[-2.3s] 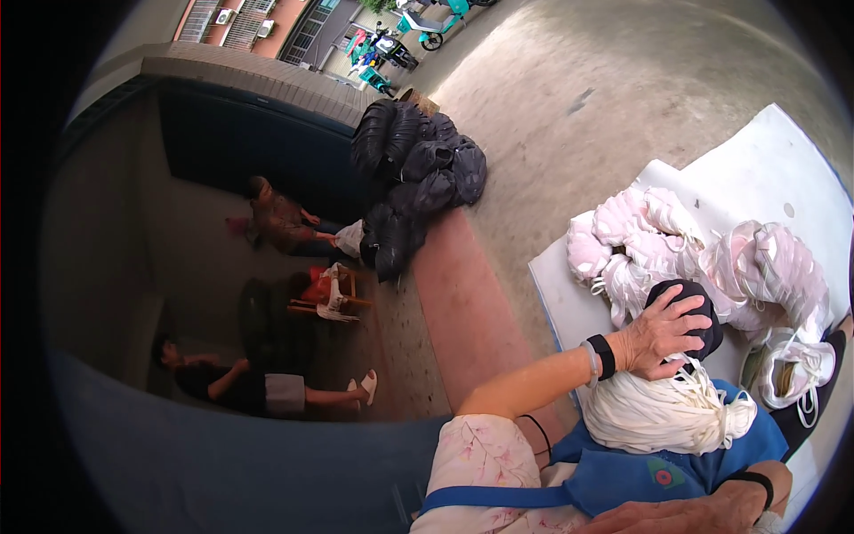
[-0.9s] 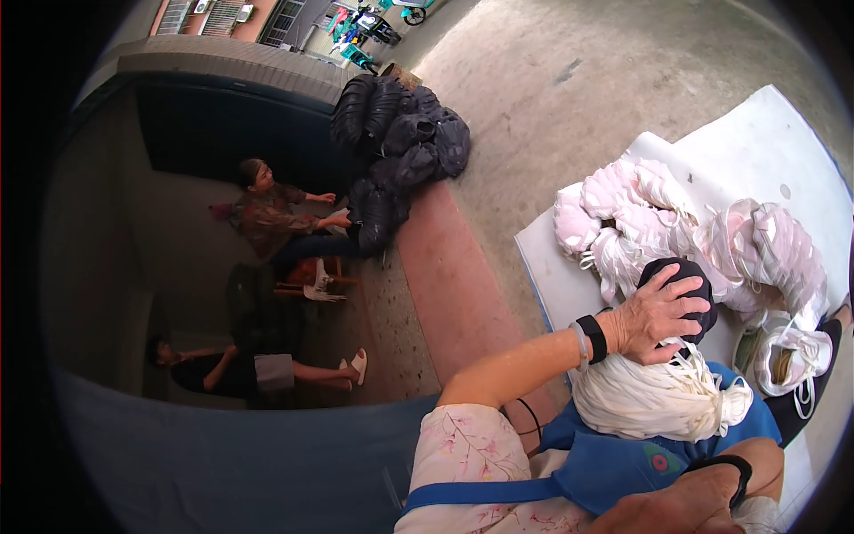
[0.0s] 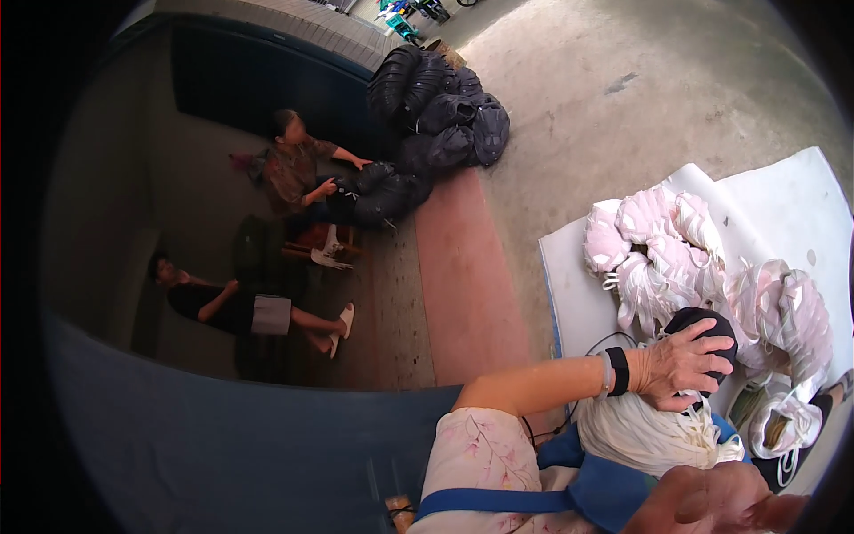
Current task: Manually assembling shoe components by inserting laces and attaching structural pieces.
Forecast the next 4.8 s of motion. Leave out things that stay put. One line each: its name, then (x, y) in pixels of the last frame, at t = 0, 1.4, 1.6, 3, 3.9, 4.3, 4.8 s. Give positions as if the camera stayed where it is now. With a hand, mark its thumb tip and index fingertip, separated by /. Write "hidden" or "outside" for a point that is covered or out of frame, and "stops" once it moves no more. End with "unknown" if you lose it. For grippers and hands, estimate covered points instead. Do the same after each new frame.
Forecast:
left hand: (688, 399)/(706, 389) (685, 395)/(705, 387) (686, 395)/(706, 388) (682, 394)/(703, 386) (689, 398)/(708, 382) (691, 401)/(714, 389) (691, 401)/(726, 382)
right hand: (792, 492)/(646, 480) outside/(497, 507) outside/(504, 511) outside (696, 357)/(698, 326) (709, 361)/(708, 334) (730, 369)/(744, 326)

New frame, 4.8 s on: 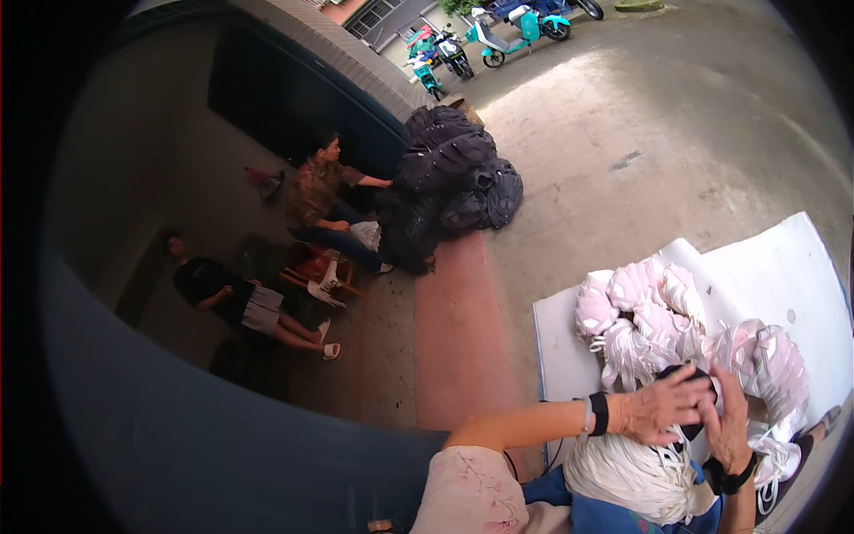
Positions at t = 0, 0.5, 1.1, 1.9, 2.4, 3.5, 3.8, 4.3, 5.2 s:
single laced pink and white shoe upper: (777, 451) (777, 451) (777, 451) (777, 451) (765, 466) (752, 461) (759, 450) (763, 435) (760, 419)
left hand: (670, 438)/(702, 418) (625, 313)/(610, 250) (665, 450)/(689, 438) (679, 449)/(697, 438) (680, 434)/(713, 412) (754, 432)/(759, 435) (738, 441)/(750, 426) (746, 405)/(745, 400) (737, 389)/(729, 401)

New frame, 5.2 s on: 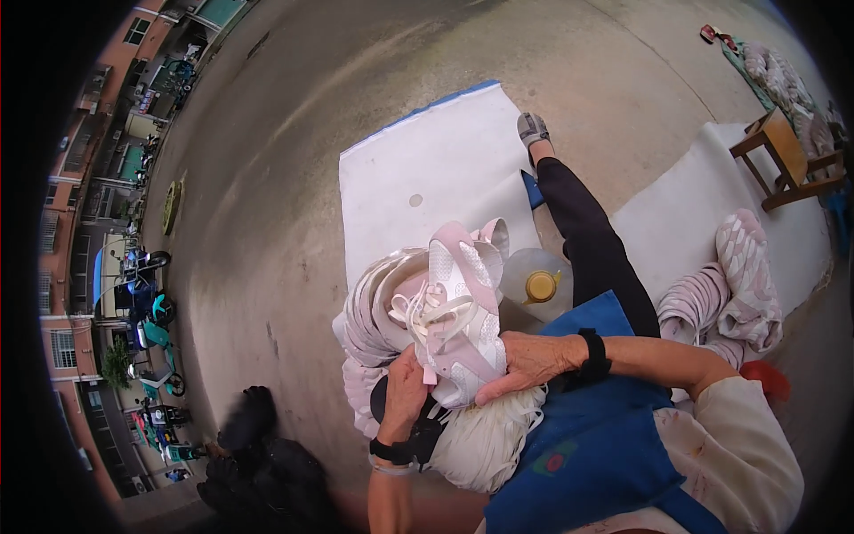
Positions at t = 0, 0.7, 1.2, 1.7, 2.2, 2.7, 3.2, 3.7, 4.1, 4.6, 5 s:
single laced pink and white shoe upper: (456, 318) (467, 251) (463, 225) (480, 233) (517, 227) (527, 207) (496, 217) (484, 202) stops
curved stack of pink and white shoe uppers: (378, 307) (387, 275) (392, 257) (398, 243) (418, 237) (435, 245) (436, 259) (420, 249) (427, 261) stops
left hand: (424, 350)/(438, 355) (438, 303)/(426, 295) (434, 273)/(422, 260) (425, 267)/(434, 246) (401, 226)/(388, 215) (416, 251)/(394, 240) (425, 265)/(397, 246) (389, 256)/(373, 254) (384, 310)/(388, 319) (403, 332)/(392, 332) (437, 346)/(426, 342)
right hand: (481, 405)/(461, 375) (432, 254)/(444, 259) (431, 216)/(453, 229) (442, 211)/(464, 226) (466, 197)/(472, 210) (476, 170)/(486, 188) (447, 210)/(469, 213) (454, 218)/(465, 218) (458, 267)/(475, 271) (459, 284)/(478, 284) (462, 282)/(474, 278)

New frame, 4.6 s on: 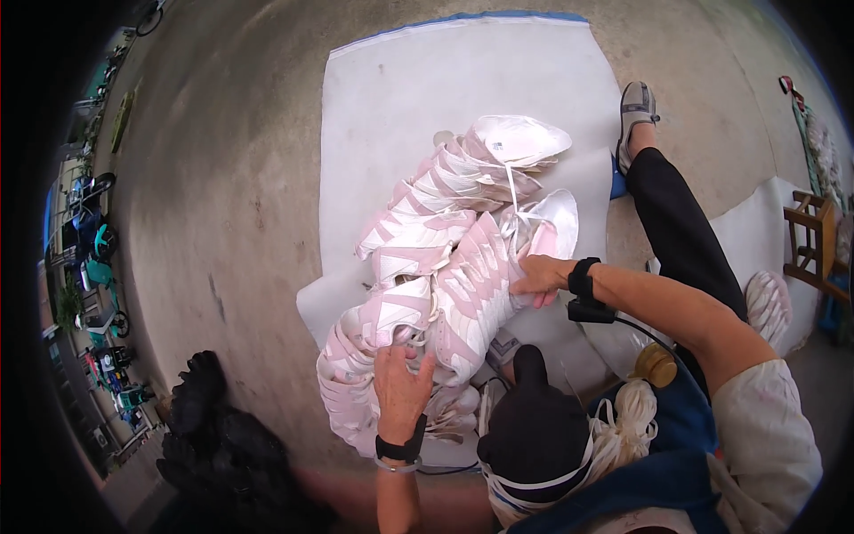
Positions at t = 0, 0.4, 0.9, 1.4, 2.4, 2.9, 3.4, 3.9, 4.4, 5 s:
thick stack of pink and white shoe uppers: (480, 287) (481, 284) (489, 317) (535, 464) (612, 440) (607, 452) (630, 445) (618, 416) (628, 400) (608, 402)
left hand: (433, 359)/(410, 350) (469, 370)/(448, 356) (374, 351)/(391, 320) outside (456, 491)/(471, 462) (456, 518)/(481, 481) (483, 511)/(523, 482) (458, 460)/(459, 429) (508, 472)/(486, 430) (505, 428)/(505, 394)
right hand: (510, 289)/(528, 286) (511, 285)/(524, 277) (543, 221)/(573, 233) (753, 323)/(713, 285) (754, 425)/(733, 357) (733, 436)/(731, 323) (737, 485)/(726, 405) (743, 441)/(753, 338) (597, 527)/outside (636, 518)/(614, 460)

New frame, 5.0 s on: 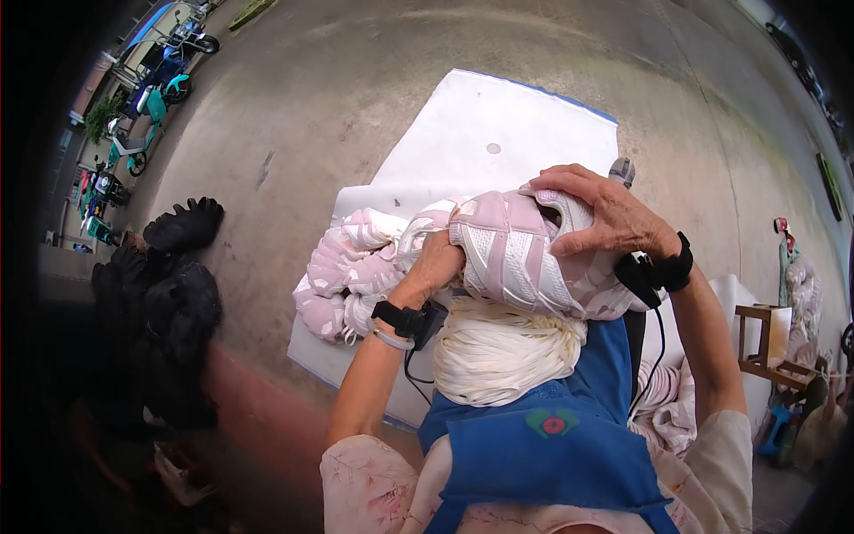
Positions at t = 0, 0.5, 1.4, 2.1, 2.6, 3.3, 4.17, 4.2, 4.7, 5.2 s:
thick stack of pink and white shoe uppers: (540, 254) (551, 254) (554, 265) (546, 270) (547, 252) (546, 260) (544, 265) (546, 264) (552, 260) (558, 256)
left hand: (471, 235)/(478, 227) (466, 262)/(454, 230) (484, 295)/(496, 287) (492, 298)/(491, 284) (516, 291)/(510, 282) (524, 296)/(512, 288) (511, 311)/(509, 301) (515, 314)/(513, 303) (513, 302)/(511, 282) (519, 299)/(514, 283)
right hand: (555, 257)/(539, 189) (534, 324)/(538, 249) (582, 302)/(584, 286) (580, 309)/(565, 277) (568, 311)/(567, 246) (562, 304)/(562, 231) (564, 297)/(562, 244) (565, 294)/(562, 242) (567, 286)/(580, 223) (559, 285)/(566, 239)

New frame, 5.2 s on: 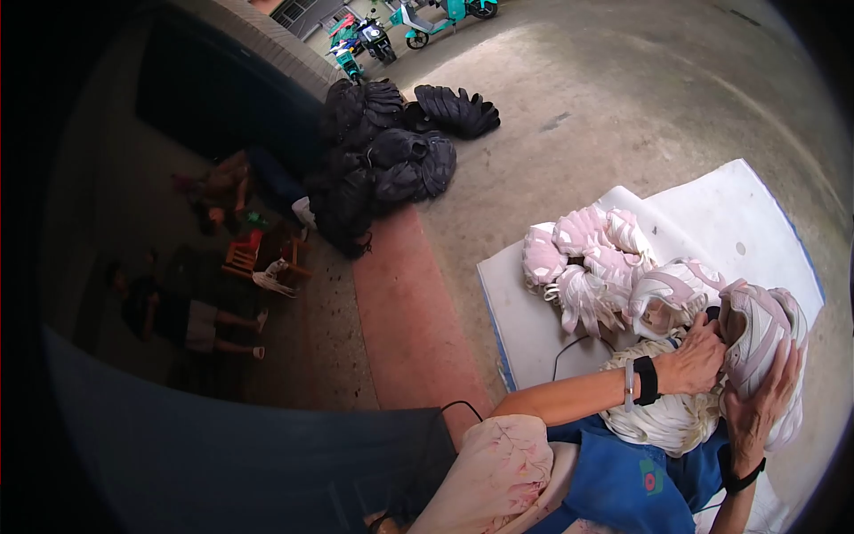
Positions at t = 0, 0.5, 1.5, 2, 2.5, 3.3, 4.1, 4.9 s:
thick stack of pink and white shoe uppers: (763, 358) (766, 360) (766, 370) (768, 375) (759, 367) stops
left hand: (712, 372)/(717, 356) (714, 389)/(712, 378) (713, 378)/(743, 319) (734, 378)/(770, 339) (747, 339)/(760, 311) (757, 326)/(761, 300) (754, 328)/(759, 301) (745, 300)/(748, 289)
right hand: (745, 383)/(784, 342) (768, 392)/(797, 349) (758, 419)/(784, 367) (759, 417)/(788, 365) (761, 396)/(788, 343) (774, 402)/(799, 362) (772, 401)/(798, 362) (761, 441)/(783, 426)

